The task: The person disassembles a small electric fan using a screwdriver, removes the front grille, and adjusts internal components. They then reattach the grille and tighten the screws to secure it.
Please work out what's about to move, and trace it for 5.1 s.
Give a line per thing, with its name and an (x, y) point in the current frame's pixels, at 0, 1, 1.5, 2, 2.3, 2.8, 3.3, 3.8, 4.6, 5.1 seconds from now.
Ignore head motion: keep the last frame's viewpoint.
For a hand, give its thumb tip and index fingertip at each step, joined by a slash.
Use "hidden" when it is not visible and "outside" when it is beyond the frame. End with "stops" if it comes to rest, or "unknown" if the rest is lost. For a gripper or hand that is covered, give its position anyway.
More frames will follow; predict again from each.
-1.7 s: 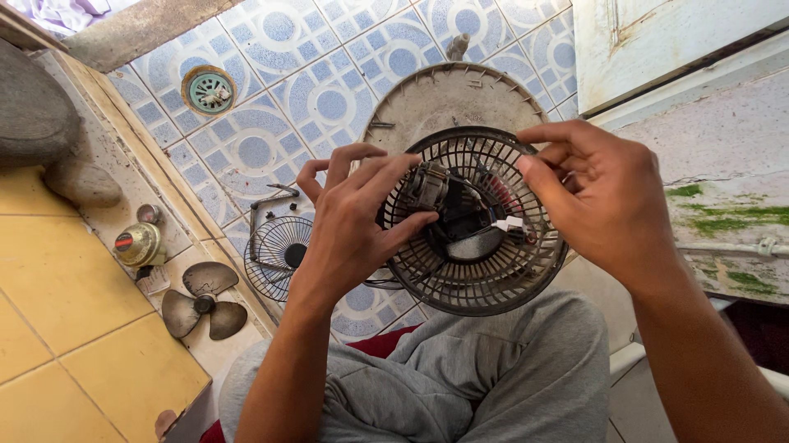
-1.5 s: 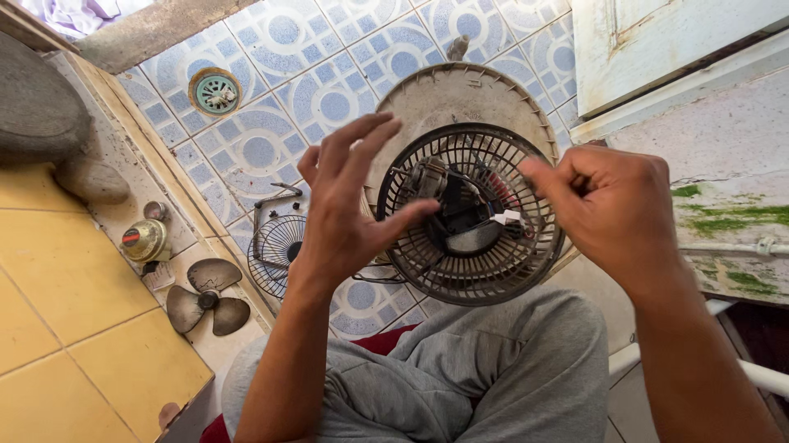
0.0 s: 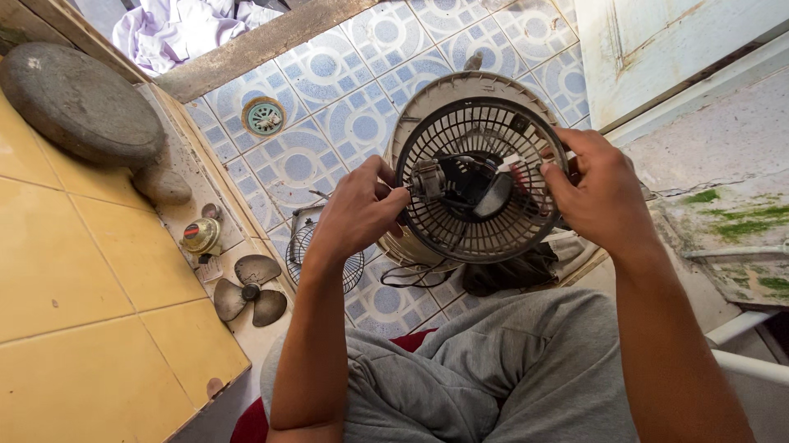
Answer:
black round fan grille housing: (481, 181) (469, 189) (476, 193) (478, 196) (481, 195) (484, 180) (469, 178) (462, 171) (467, 168) (469, 168)
small metal fan motor: (428, 181) (464, 181) (476, 192) (469, 195) (467, 194) (477, 189) (466, 193) (469, 190) stops
left hand: (406, 191)/(395, 187) (414, 196)/(396, 189) (415, 200)/(397, 192) (426, 193)/(393, 208) (414, 182)/(401, 169) (422, 165)/(389, 174) (396, 182)/(397, 176) (421, 188)/(401, 169) stops
right hand: (545, 164)/(550, 133) (466, 208)/(466, 148) (465, 215)/(484, 167) (478, 226)/(516, 156) (520, 248)/(543, 223) (553, 172)/(530, 143) (515, 131)/(508, 110) (478, 218)/(470, 157) (483, 217)/(471, 160) (482, 221)/(474, 164)

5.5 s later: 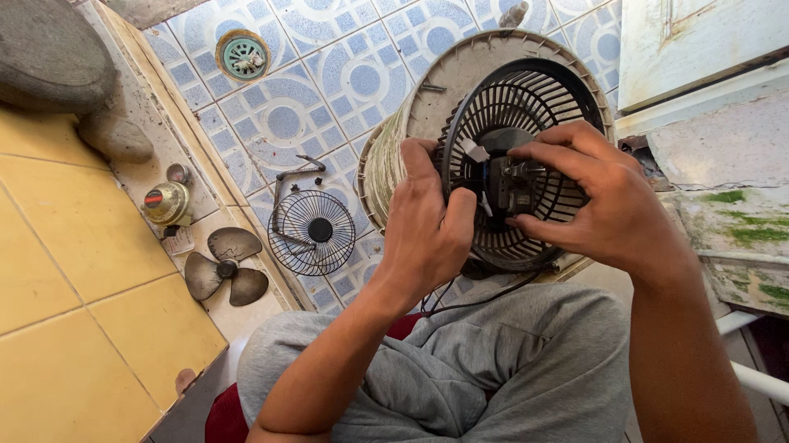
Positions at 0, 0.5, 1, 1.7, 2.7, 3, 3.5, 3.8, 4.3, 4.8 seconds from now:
red, white and black handled screwdriver: (569, 158) (569, 158) (569, 158) (574, 158) (664, 157) (738, 144) (709, 146) (685, 139) (663, 138) (635, 142)
left hand: (454, 188)/(434, 160) (441, 175)/(422, 176) (445, 181)/(431, 195) (393, 100)/(387, 92) (495, 215)/(473, 128) (526, 203)/(486, 138) (499, 178)/(510, 163) (516, 179)/(509, 165) stops
right hand: (516, 222)/(517, 153) (507, 222)/(527, 141) (585, 195)/(592, 165) (573, 187)/(590, 154) (668, 195)/(659, 169) (761, 183)/(774, 171) outside/(787, 131) (744, 133)/(772, 111) (702, 128)/(741, 97) (653, 138)/(776, 35)

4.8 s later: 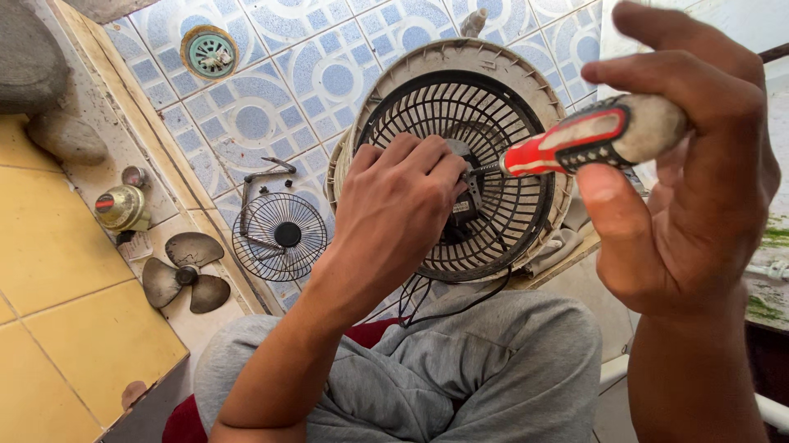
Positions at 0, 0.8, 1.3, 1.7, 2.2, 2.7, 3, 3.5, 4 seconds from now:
red, white and black handled screwdriver: (545, 153) (543, 150) (539, 168) (539, 160) (542, 157) (538, 148) (537, 160) (542, 156) (543, 167)
right hand: (573, 148)/(669, 47) (582, 139)/(589, 87) (549, 187)/(556, 121) (549, 117)/(602, 105) (541, 132)/(604, 108) (579, 135)/(606, 32) (556, 147)/(596, 78) (561, 152)/(593, 86) (556, 143)/(605, 100)

